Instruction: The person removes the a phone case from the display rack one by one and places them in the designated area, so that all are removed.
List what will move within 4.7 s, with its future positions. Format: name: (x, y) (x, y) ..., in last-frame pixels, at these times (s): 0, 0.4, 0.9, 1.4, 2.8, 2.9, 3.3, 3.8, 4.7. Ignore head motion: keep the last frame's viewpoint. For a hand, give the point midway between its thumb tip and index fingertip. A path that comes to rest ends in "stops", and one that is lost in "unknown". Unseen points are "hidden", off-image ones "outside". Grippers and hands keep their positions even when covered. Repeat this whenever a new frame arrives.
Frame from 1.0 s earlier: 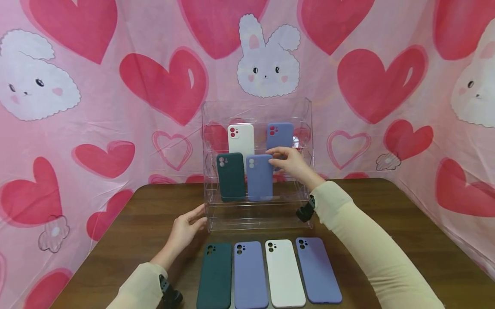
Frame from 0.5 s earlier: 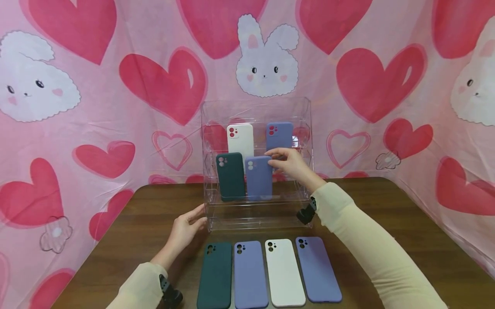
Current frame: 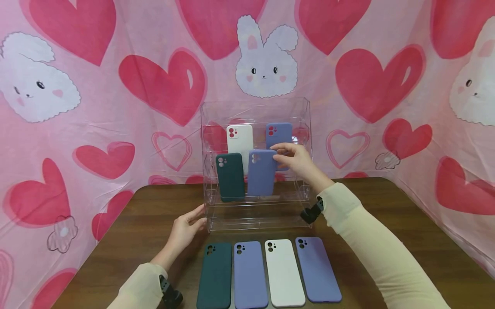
lavender phone case: (261, 173) (268, 174) (278, 181) (293, 196) (347, 245) (348, 251) (350, 264) (351, 267) (348, 274)
right hand: (273, 152) (280, 153) (293, 160) (309, 173) (353, 220) (353, 224) (350, 236) (350, 241) (346, 215)

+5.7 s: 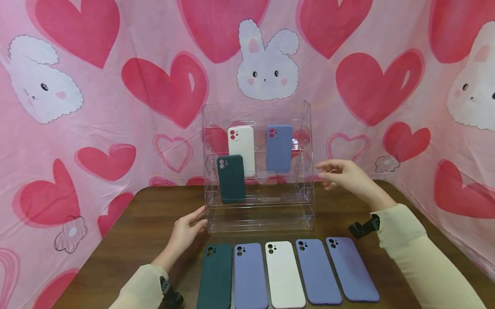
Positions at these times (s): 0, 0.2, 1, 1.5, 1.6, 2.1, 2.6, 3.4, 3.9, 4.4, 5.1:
dark green phone case: (231, 179) (231, 179) (231, 179) (231, 179) (231, 179) (231, 179) (232, 181) (240, 174) (259, 176) (286, 181) (327, 181)
right hand: (318, 172) (310, 168) (270, 152) (246, 155) (243, 156) (237, 160) (239, 163) (251, 154) (273, 156) (302, 160) (350, 160)

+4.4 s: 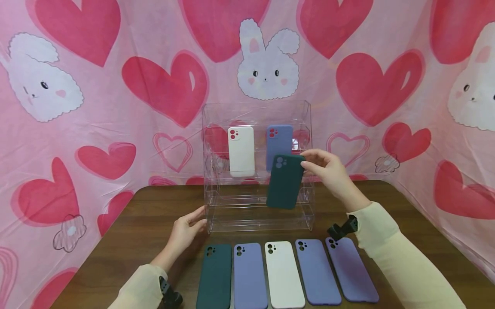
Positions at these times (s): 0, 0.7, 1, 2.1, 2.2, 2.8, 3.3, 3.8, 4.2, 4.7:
dark green phone case: (285, 181) (327, 181) (344, 185) (378, 248) (381, 254) (385, 267) (381, 268) stops
right hand: (302, 160) (350, 160) (367, 166) (385, 223) (384, 228) (380, 242) (380, 239) (369, 208) (358, 183) (336, 150)

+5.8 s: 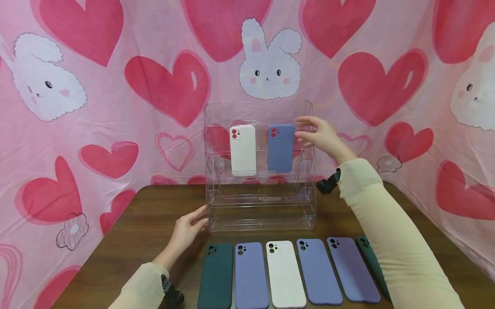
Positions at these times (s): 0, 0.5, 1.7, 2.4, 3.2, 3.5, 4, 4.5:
lavender phone case: (282, 148) (282, 148) (285, 140) (308, 147) (339, 168) (341, 178) (344, 193) (349, 202)
right hand: (297, 126) (292, 127) (299, 121) (326, 127) (358, 149) (359, 158) (360, 172) (362, 181)

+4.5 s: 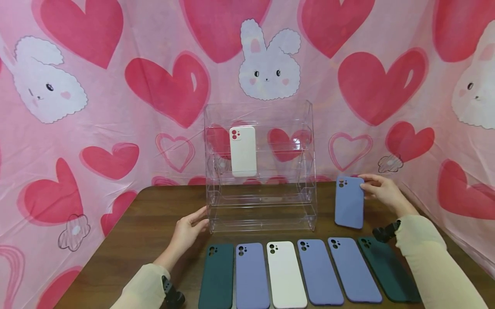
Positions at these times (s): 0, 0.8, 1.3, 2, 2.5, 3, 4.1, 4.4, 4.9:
lavender phone case: (350, 202) (348, 203) (345, 207) (343, 211) stops
right hand: (363, 181) (360, 188) (356, 198) (354, 204) (360, 198) (359, 175) (309, 148) (293, 148) (276, 145)

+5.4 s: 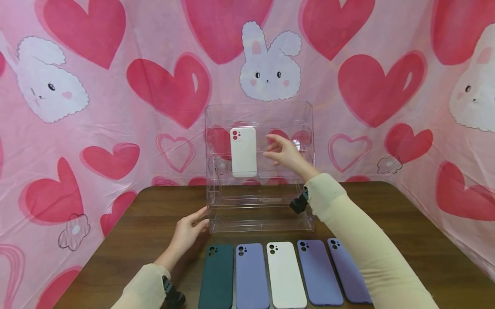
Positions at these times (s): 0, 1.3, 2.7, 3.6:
white phone case: (244, 152) (241, 154) (262, 144) (304, 145)
right hand: (264, 145) (251, 152) (272, 149) (316, 149)

